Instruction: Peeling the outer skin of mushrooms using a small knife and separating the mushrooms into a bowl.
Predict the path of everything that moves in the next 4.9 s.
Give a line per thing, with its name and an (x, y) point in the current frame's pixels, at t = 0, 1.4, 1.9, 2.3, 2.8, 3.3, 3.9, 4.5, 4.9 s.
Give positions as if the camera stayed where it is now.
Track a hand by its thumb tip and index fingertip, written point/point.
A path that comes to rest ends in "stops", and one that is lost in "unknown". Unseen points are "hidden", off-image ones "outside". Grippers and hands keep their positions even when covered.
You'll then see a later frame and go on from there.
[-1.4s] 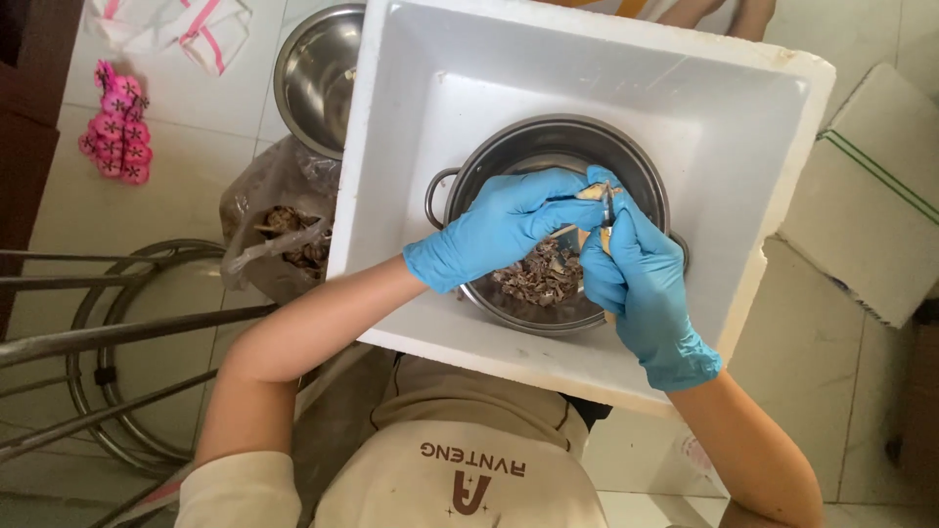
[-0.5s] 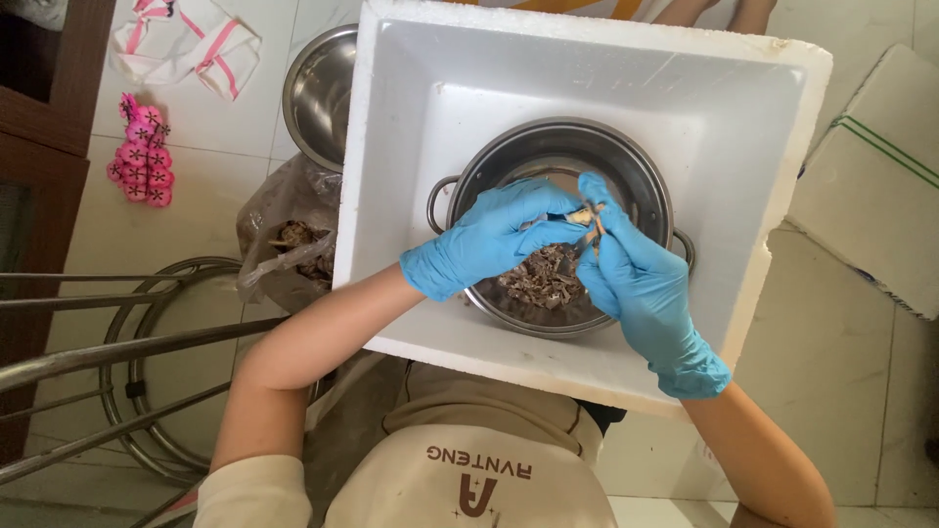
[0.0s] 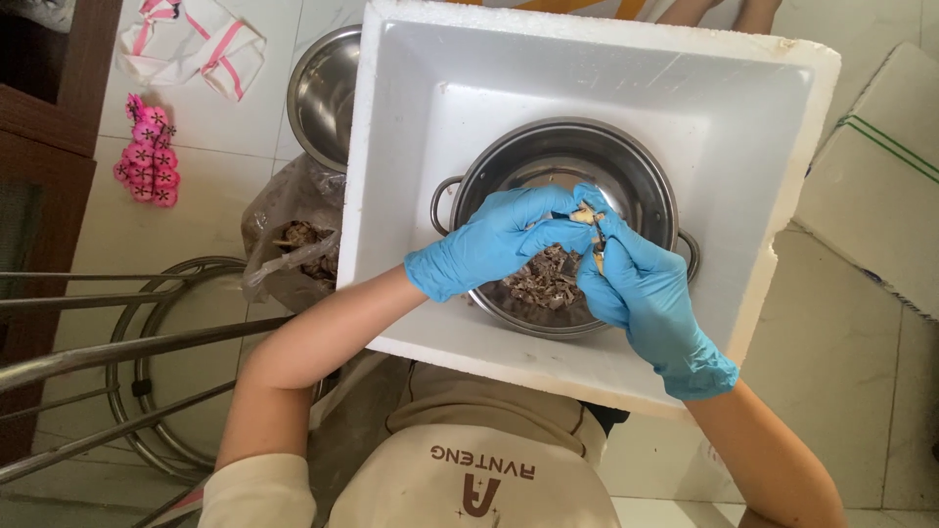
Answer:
small knife with yellow wooden handle: (599, 249) (603, 228) (603, 230) (609, 231) (607, 231) (622, 223) (592, 223) stops
pale garlic-like clove: (584, 216) (597, 191) (594, 193) (594, 190) (592, 194) (583, 201) (579, 204) (576, 211) (573, 214)
left hand: (566, 227)/(577, 214) (596, 212)/(599, 202) (602, 216)/(609, 205) (593, 210)/(601, 205) (597, 211)/(598, 215) (584, 214)/(585, 215) (581, 228)/(583, 222) (580, 235)/(574, 229) (582, 231)/(566, 246)
right hand: (612, 246)/(592, 211) (602, 229)/(604, 176) (601, 232)/(596, 181) (618, 220)/(597, 174) (615, 220)/(601, 175) (627, 221)/(620, 170) (593, 244)/(587, 187) (596, 248)/(585, 194) (589, 248)/(583, 198)

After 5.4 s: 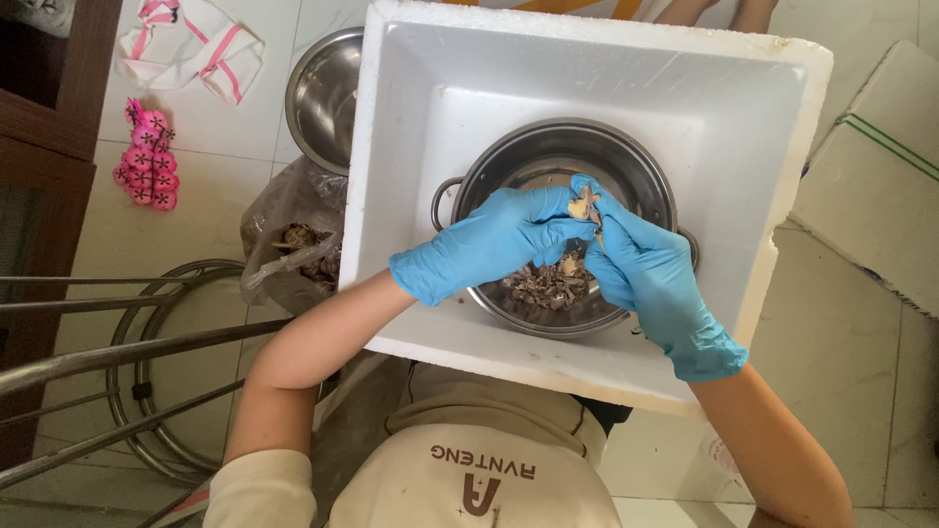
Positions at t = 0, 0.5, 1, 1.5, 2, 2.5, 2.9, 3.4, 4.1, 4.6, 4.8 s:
small knife with yellow wooden handle: (599, 235) (597, 223) (610, 229) (590, 220) (584, 227) stops
left hand: (581, 227)/(592, 215) (578, 212)/(591, 201) (556, 199)/(576, 192) (571, 199)/(577, 204) (563, 201)/(563, 231) (564, 193)/(556, 227) (564, 196)/(557, 235) (567, 201)/(559, 236) (570, 193)/(557, 227) (570, 196)/(550, 236) (562, 211)/(571, 207)
right hand: (604, 231)/(585, 192) (599, 235)/(583, 192) (613, 219)/(597, 173) (588, 244)/(584, 195) (586, 255)/(593, 209) (579, 248)/(589, 206) (579, 252)/(588, 209) (582, 255)/(580, 213) (583, 252)/(589, 204) (579, 254)/(591, 212) (588, 247)/(587, 209)

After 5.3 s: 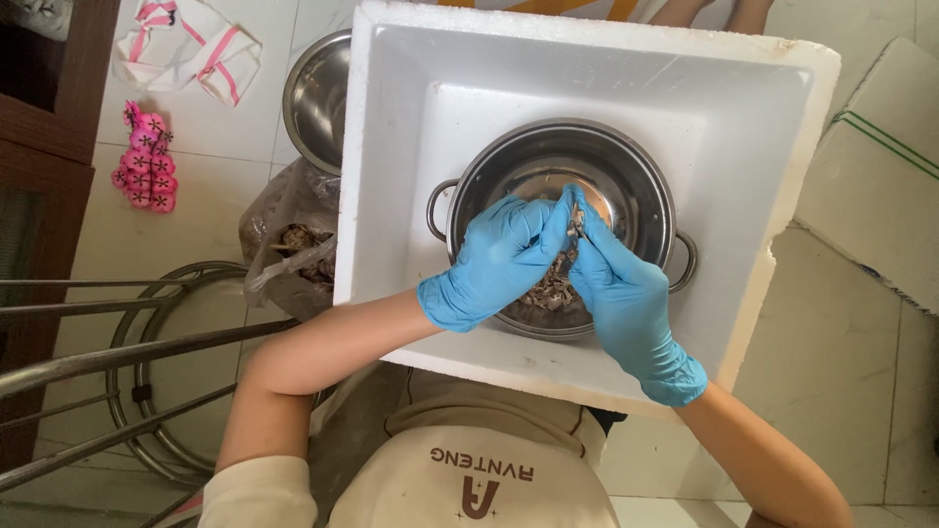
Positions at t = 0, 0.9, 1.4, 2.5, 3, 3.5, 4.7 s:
small knife with yellow wooden handle: (581, 233) (589, 250) (585, 247) (594, 255) (605, 248) (593, 239) (602, 242)
pale garlic-like clove: (577, 216) (576, 215) (575, 218) (577, 222) (578, 220) (580, 223) (595, 205)
left hand: (574, 204)/(557, 239) (574, 203)/(556, 235) (574, 207)/(561, 229) (571, 219)/(571, 225) (561, 219)/(572, 223) (567, 216)/(575, 221) (583, 204)/(580, 220)
right hand: (582, 258)/(580, 213) (593, 246)/(584, 211) (583, 270)/(584, 219) (602, 247)/(576, 240) (608, 244)/(591, 199) (600, 249)/(590, 205) (607, 234)/(590, 197)

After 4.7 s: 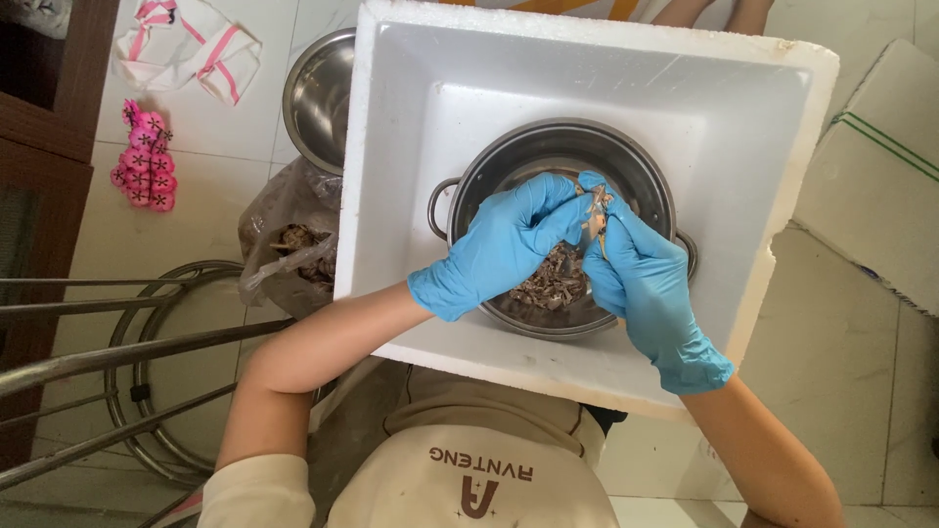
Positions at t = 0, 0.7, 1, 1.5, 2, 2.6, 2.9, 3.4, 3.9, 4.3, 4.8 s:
small knife with yellow wooden handle: (602, 242) (601, 241) (599, 241) (605, 245) (607, 235) (588, 224) (588, 228) (594, 246) (600, 246) (600, 250) (592, 254)
pale garlic-like clove: (594, 204) (590, 208) (589, 204) (593, 210) (569, 195) (578, 201) (577, 207) stops
left hand: (583, 204)/(579, 219) (576, 204)/(591, 209) (569, 197)/(573, 237) (578, 203)/(574, 251) (559, 185)/(555, 235) (578, 206)/(571, 236) (577, 224)/(584, 242) (576, 219)/(576, 251) (560, 210)/(575, 232) (555, 201)/(568, 229) (559, 203)/(570, 236)
right hand: (606, 233)/(589, 197) (603, 233)/(589, 190) (604, 226)/(584, 186) (614, 229)/(587, 237) (615, 231)/(601, 191) (583, 257)/(595, 211) (584, 259)/(594, 212) (602, 231)/(575, 212) (611, 229)/(578, 201) (619, 229)/(584, 204) (601, 240)/(570, 230)

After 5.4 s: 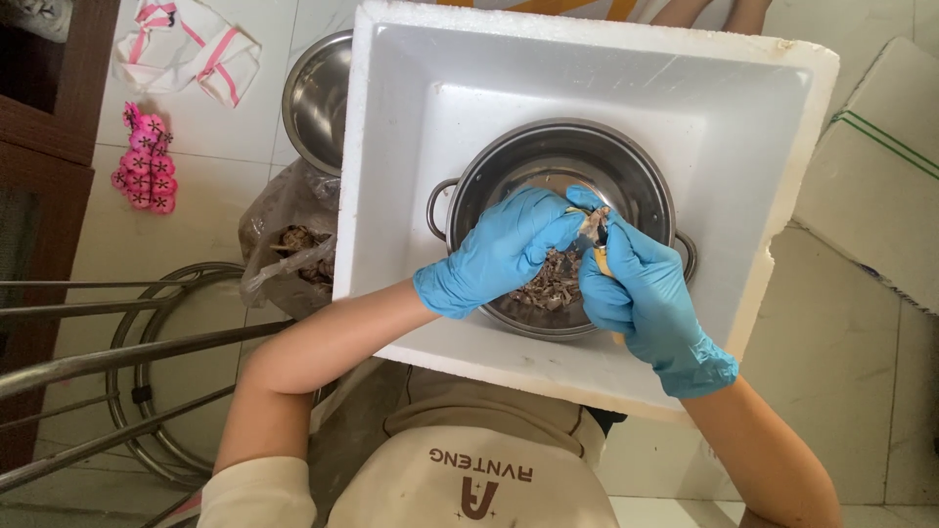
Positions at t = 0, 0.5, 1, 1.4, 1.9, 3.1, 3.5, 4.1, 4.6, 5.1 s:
small knife with yellow wooden handle: (600, 254) (611, 238) (615, 218) (619, 217) (620, 182) (620, 195) (623, 201) (620, 193) (615, 180) (661, 172)
pale garlic-like clove: (580, 214) (578, 205) (570, 176) (557, 161) (561, 129) (575, 153) (574, 151) (577, 162) (600, 168) (625, 159)
left hand: (565, 217)/(568, 235) (562, 198)/(565, 231) (554, 167)/(562, 208) (554, 137)/(552, 184) (556, 118)/(544, 163) (568, 135)/(553, 177) (566, 135)/(553, 174) (565, 146)/(560, 188) (597, 150)/(592, 198) (603, 156)/(612, 204)
right hand: (611, 237)/(578, 199) (617, 220)/(594, 178) (589, 218)/(603, 164) (594, 215)/(594, 194) (613, 194)/(610, 177) (607, 197)/(608, 192) (610, 205)/(612, 166) (608, 198)/(623, 132) (613, 172)/(615, 172) (617, 155)/(623, 159)

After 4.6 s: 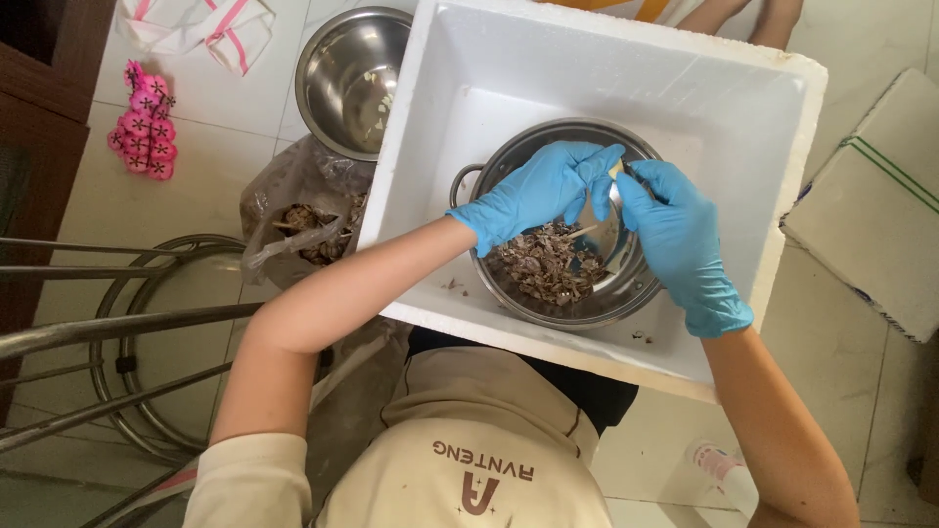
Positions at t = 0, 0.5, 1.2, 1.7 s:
small knife with yellow wooden handle: (624, 183) (670, 178) (462, 442) (443, 425)
pale garlic-like clove: (616, 169) (640, 162) (196, 467) (131, 517)
left hand: (616, 151)/(605, 197) (624, 156)/(625, 204) (647, 362)/(610, 326) (460, 449)/(516, 407)
right hand: (623, 176)/(624, 176) (629, 159)/(635, 163) (227, 495)/(194, 462) outside/(222, 509)

